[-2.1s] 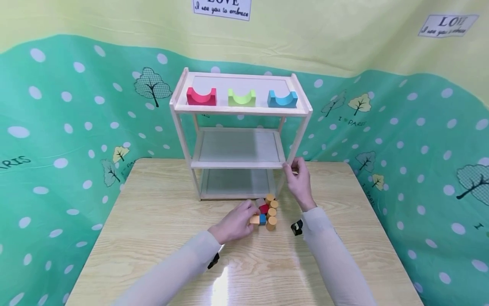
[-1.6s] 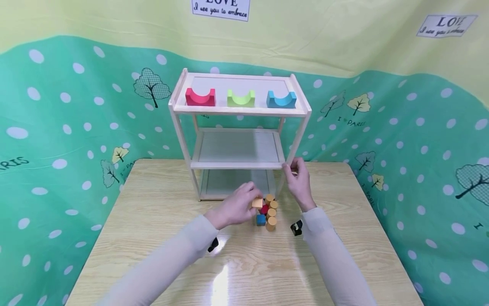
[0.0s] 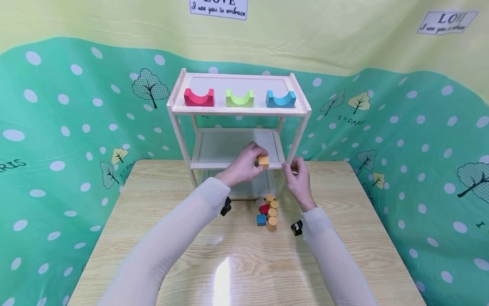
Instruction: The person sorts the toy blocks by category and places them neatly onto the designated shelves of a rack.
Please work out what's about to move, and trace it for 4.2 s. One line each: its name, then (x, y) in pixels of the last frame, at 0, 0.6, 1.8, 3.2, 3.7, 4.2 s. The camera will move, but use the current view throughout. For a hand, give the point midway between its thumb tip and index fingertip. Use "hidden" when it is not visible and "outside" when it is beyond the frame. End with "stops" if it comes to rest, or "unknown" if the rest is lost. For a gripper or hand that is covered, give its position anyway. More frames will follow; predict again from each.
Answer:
orange wooden cube: (264, 162) (269, 154) (274, 156) stops
left hand: (264, 162) (269, 154) (274, 154) (258, 162) (255, 172) (255, 186)

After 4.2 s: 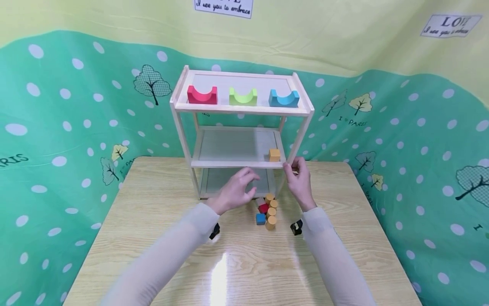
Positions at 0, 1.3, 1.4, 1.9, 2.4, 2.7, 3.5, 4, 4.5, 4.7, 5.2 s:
left hand: (255, 185) (258, 214) (259, 214) (260, 219) (259, 220) (259, 220) (258, 221) (256, 222) stops

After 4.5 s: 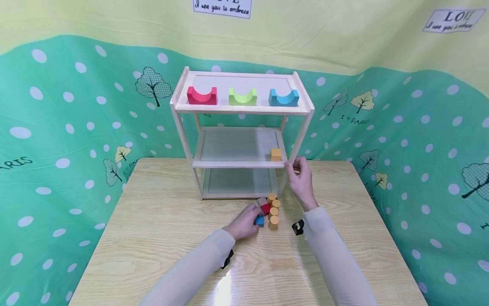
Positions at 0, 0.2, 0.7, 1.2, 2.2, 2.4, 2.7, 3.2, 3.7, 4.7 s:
blue wooden cube: (260, 221) (260, 221) (257, 221) (250, 216) (251, 201) (251, 196) (250, 190) (252, 178) (253, 168) (254, 155)
left hand: (257, 222) (257, 222) (256, 221) (248, 218) (250, 202) (249, 197) (249, 191) (252, 179) (252, 168) (254, 154)

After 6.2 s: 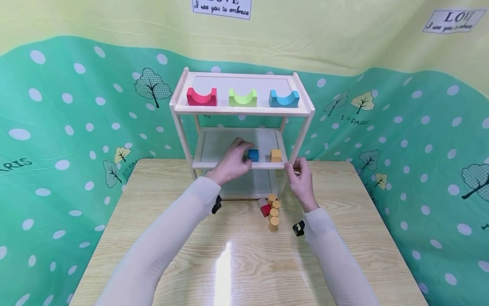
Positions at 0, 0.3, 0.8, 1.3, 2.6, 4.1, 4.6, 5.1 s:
left hand: (250, 154) (247, 155) (244, 162) (247, 173) (254, 196) (257, 207) (256, 208) (260, 208)

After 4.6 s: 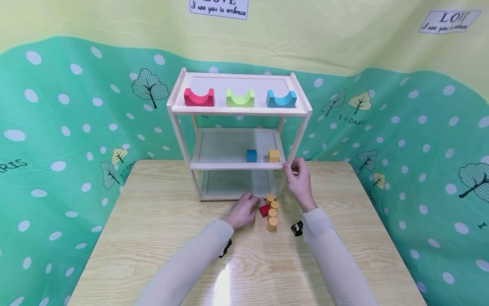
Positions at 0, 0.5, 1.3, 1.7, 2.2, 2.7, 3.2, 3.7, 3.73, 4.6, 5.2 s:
pale wooden cube: (261, 203) (259, 204) (258, 204) (258, 205) (256, 207) (256, 208) (254, 210) (251, 211) (251, 211) (246, 214) (243, 215)
left hand: (254, 208) (259, 208) (256, 208) (257, 207) (255, 210) (254, 214) (253, 214) (250, 215) (250, 215) (244, 216) (242, 216)

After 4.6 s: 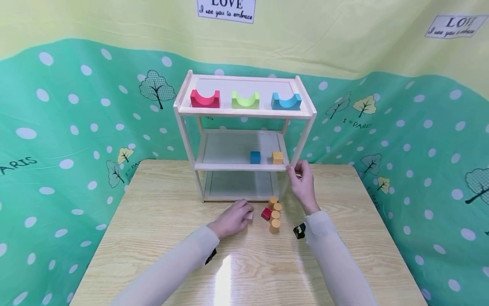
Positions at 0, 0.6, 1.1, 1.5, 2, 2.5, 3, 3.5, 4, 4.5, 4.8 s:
pale wooden cube: (249, 215) (247, 216) (245, 208) (244, 197) (242, 187) (241, 176) (236, 165) (235, 159) stops
left hand: (246, 217) (244, 217) (243, 209) (241, 198) (240, 188) (238, 175) (234, 165) (234, 157) stops

